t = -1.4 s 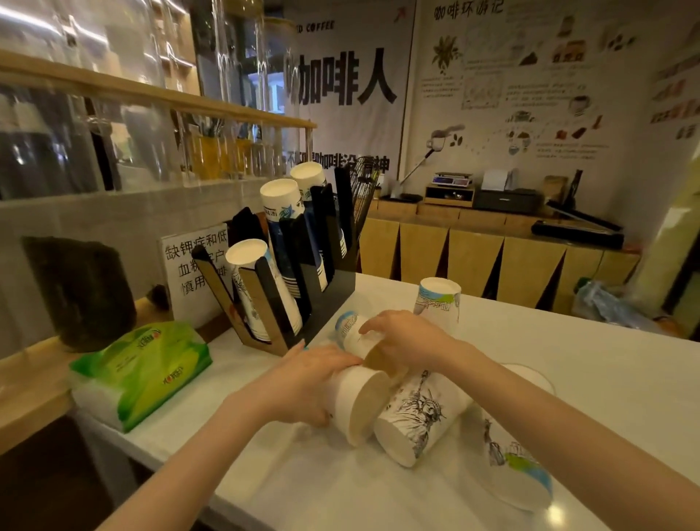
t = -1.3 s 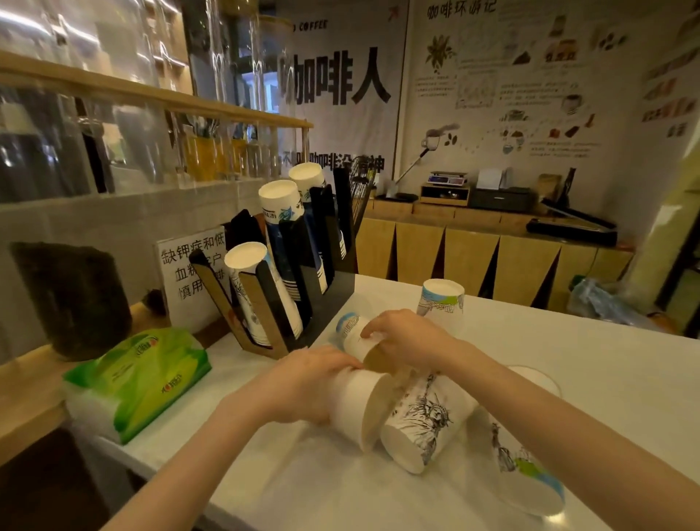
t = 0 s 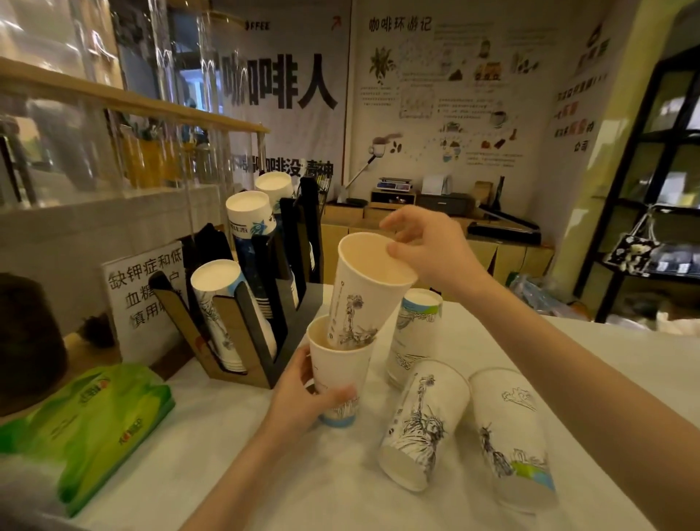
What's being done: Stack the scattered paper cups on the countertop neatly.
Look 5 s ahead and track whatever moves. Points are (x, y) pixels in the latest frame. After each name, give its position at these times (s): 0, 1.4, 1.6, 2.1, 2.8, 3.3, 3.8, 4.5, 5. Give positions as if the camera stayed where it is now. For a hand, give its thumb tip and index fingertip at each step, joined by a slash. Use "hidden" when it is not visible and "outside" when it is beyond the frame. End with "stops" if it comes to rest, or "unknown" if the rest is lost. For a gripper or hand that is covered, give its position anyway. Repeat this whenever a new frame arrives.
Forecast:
paper cup with blue band: (338, 378) (350, 379) (350, 379) (350, 379) (350, 379) (344, 382) (343, 382) (365, 368) (487, 257)
printed white paper cup: (366, 293) (358, 336) (358, 336) (358, 336) (358, 336) (347, 343) (345, 347) (379, 317) (439, 244)
printed white paper cup: (424, 424) (428, 429) (425, 423) (442, 320) (343, 317) (345, 336) (343, 339) (372, 312) (420, 243)
paper cup with green and blue band: (512, 438) (512, 438) (513, 440) (516, 433) (443, 261) (358, 295) (346, 319) (380, 299) (429, 239)
left hand: (356, 391)/(327, 338) (486, 413)/(431, 334) (475, 421)/(422, 355) (466, 332)/(411, 235) (361, 331)/(332, 288) (365, 349)/(325, 289) (366, 350)/(325, 289) (401, 323)/(380, 284) (419, 255)/(415, 238)
right hand: (385, 239)/(378, 217) (491, 348)/(514, 360) (479, 366)/(509, 384) (482, 361)/(498, 380) (453, 198)/(443, 206) (343, 282)/(362, 237) (341, 330)/(351, 281) (368, 392)/(364, 329) (524, 283)/(505, 248)

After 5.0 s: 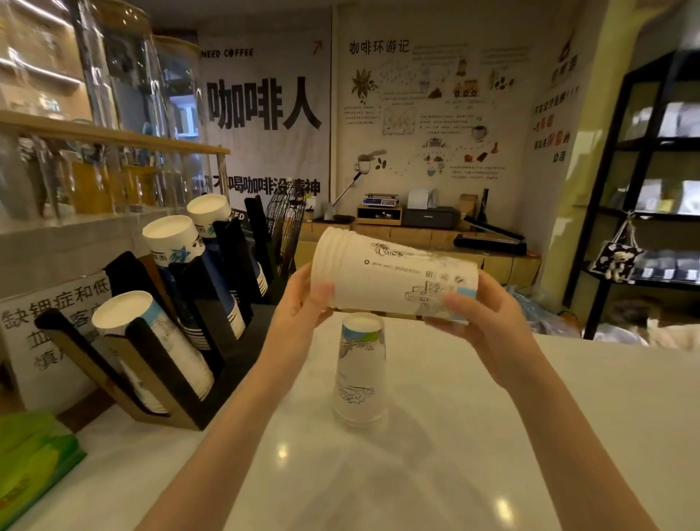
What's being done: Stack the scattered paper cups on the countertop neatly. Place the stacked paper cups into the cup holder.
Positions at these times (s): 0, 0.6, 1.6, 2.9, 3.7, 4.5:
paper cup with blue band: (405, 280) (386, 290) (358, 346) (236, 163) (80, 268) (103, 312)
short stack of printed paper cups: (361, 369) (361, 369) (357, 416) (138, 256) (44, 344) hidden
left hand: (333, 281)/(336, 261) (373, 344)/(342, 308) (364, 390)/(337, 353) (223, 270)/(168, 190) (110, 312)/(100, 274) (143, 267)/(131, 216)
right hand: (438, 310)/(434, 268) (395, 293)/(430, 243) (354, 361)/(384, 296) (199, 252)/(248, 191) (96, 299)/(99, 270) (157, 283)/(188, 260)

